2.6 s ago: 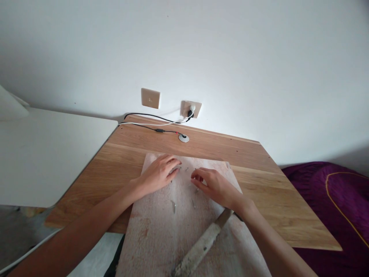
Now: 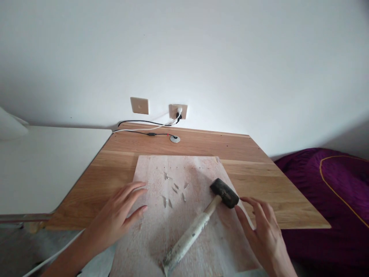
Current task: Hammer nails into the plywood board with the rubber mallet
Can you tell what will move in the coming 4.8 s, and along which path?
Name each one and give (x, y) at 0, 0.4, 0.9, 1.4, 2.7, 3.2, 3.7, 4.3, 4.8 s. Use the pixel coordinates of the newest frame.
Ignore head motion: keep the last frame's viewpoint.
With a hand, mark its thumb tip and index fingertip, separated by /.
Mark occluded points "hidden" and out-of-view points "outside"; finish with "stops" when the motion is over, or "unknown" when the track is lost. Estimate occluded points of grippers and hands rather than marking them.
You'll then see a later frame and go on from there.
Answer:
rubber mallet with wooden handle: (206, 214) (206, 214) (206, 214) (206, 214) (206, 214) (206, 214) (206, 223) (213, 226) (239, 231)
plywood board: (181, 212) (177, 210) (138, 199) (133, 198) (168, 203) (182, 213) (179, 215) stops
left hand: (144, 206)/(147, 194) (133, 205)/(138, 199) (69, 201)/(74, 193) unknown
right hand: (238, 209)/(239, 200) (233, 216)/(232, 204) (184, 218)/(188, 198) (182, 213)/(182, 197) (227, 207)/(223, 200) (257, 217)/(255, 217) (230, 229)/(215, 220) (231, 226)/(221, 225) (238, 221)/(224, 216)

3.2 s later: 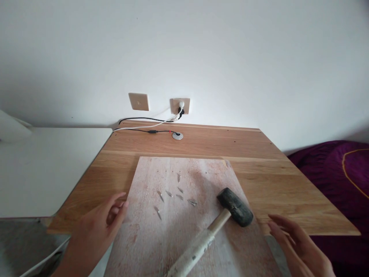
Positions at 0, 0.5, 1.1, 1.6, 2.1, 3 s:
rubber mallet with wooden handle: (211, 232) (211, 231) (216, 235) (248, 240) (244, 229) (237, 212)
left hand: (127, 205)/(125, 198) (175, 192)/(179, 191) (173, 191)/(176, 191) (171, 191)/(174, 189) (167, 190)/(169, 187) (159, 183)/(162, 182)
right hand: (271, 224)/(268, 222) (239, 239)/(222, 226) (241, 236)/(229, 233) (249, 230)/(232, 221) unknown

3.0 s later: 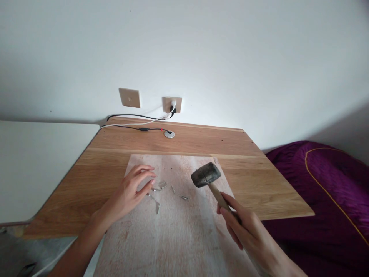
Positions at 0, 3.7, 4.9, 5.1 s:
rubber mallet with wooden handle: (224, 204) (230, 198) (234, 186) (229, 184)
left hand: (152, 180)/(155, 179) (200, 164)/(205, 166) (198, 166)/(203, 166) (198, 167)/(204, 165)
right hand: (221, 212)/(214, 202) (228, 196)/(224, 201) (226, 179)/(226, 188) (222, 178)/(224, 188)

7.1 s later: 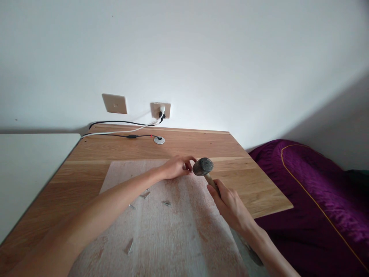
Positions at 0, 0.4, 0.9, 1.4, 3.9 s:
left hand: (190, 173)/(196, 166) (191, 174)/(197, 165) (190, 174)/(197, 166) (190, 173)/(197, 165) (167, 207)/(171, 210)

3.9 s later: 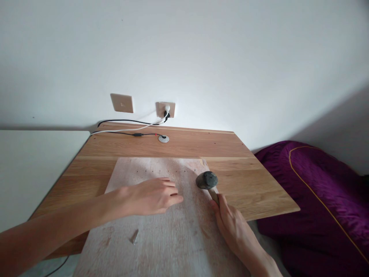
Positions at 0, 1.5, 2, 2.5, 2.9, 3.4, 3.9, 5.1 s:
rubber mallet with wooden handle: hidden (218, 203) (218, 201) (219, 200) (209, 185) (204, 185) stops
left hand: (171, 202)/(175, 205) (184, 168)/(187, 170) (183, 169)/(186, 172) (183, 171)/(190, 166) (184, 171)/(188, 169) (184, 171)/(190, 166) (185, 169)/(191, 164) (184, 170)/(192, 163)

